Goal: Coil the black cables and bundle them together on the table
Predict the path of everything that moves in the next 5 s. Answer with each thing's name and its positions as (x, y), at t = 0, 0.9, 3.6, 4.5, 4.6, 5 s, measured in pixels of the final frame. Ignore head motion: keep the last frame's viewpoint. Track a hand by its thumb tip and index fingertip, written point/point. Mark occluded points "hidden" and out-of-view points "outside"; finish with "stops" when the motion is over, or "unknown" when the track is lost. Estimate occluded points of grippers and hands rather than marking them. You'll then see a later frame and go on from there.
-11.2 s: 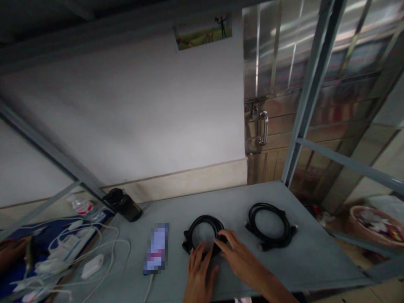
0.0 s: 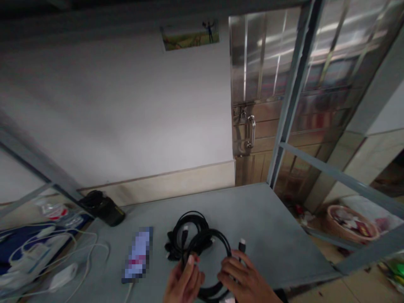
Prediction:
black cable: (210, 263) (193, 237) hidden hidden hidden hidden
thin black cable: (189, 231) (189, 231) (189, 231) (189, 231) (189, 231) (232, 220)
right hand: (219, 283)/(218, 281) (193, 266)/(196, 250) unknown

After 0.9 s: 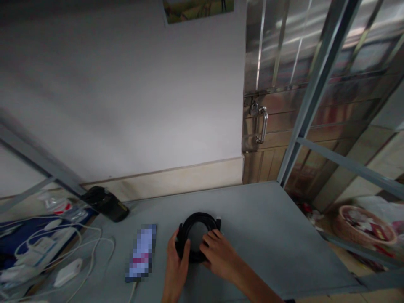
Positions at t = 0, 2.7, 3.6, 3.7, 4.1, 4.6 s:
thin black cable: (255, 215) (255, 215) (255, 215) (255, 215) (241, 222) hidden
left hand: (187, 239)/(179, 230) (180, 270)/(180, 258) (178, 267)/(175, 258) (178, 267)/(176, 258) (178, 267)/(176, 259) (220, 256)/(224, 237)

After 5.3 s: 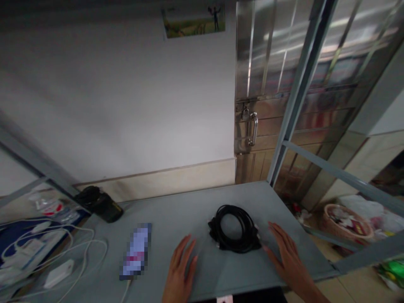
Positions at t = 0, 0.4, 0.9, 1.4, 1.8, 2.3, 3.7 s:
left hand: (192, 259)/(195, 242) (174, 263)/(172, 249) (171, 263)/(171, 253) stops
right hand: (266, 247)/(268, 228) (272, 243)/(275, 226) (271, 243)/(275, 228) (271, 242)/(275, 229) (256, 247)/(261, 230) (231, 248)/(235, 236) (294, 156)/(282, 169)

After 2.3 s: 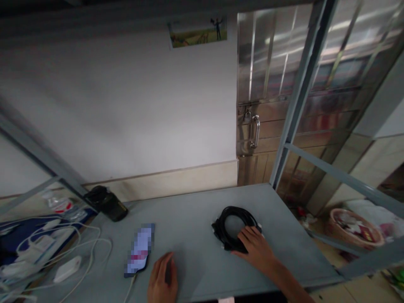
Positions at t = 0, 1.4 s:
right hand: (233, 250)/(237, 238) (292, 158)/(281, 171)

